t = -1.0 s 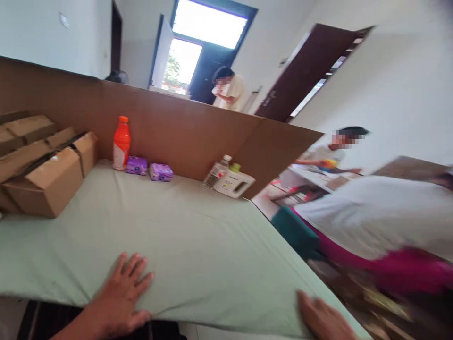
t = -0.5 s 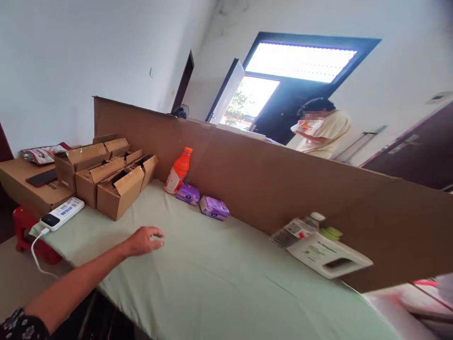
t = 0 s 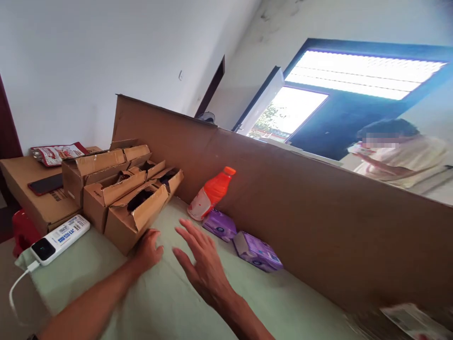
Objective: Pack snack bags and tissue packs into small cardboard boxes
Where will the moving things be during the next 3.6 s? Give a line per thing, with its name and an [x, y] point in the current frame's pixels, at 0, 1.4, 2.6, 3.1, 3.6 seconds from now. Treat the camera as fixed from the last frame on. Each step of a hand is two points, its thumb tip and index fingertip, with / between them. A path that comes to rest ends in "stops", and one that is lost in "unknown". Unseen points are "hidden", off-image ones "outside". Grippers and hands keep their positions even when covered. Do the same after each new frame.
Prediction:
red snack bag: hidden [200, 166] [217, 233] stops
left hand: [167, 242]/[165, 234] [158, 237]/[154, 219] [157, 247]/[156, 228] [158, 250]/[161, 233] [159, 251]/[164, 243]
right hand: [175, 248]/[171, 229] [217, 180]/[207, 182] [165, 185]/[165, 182] unknown

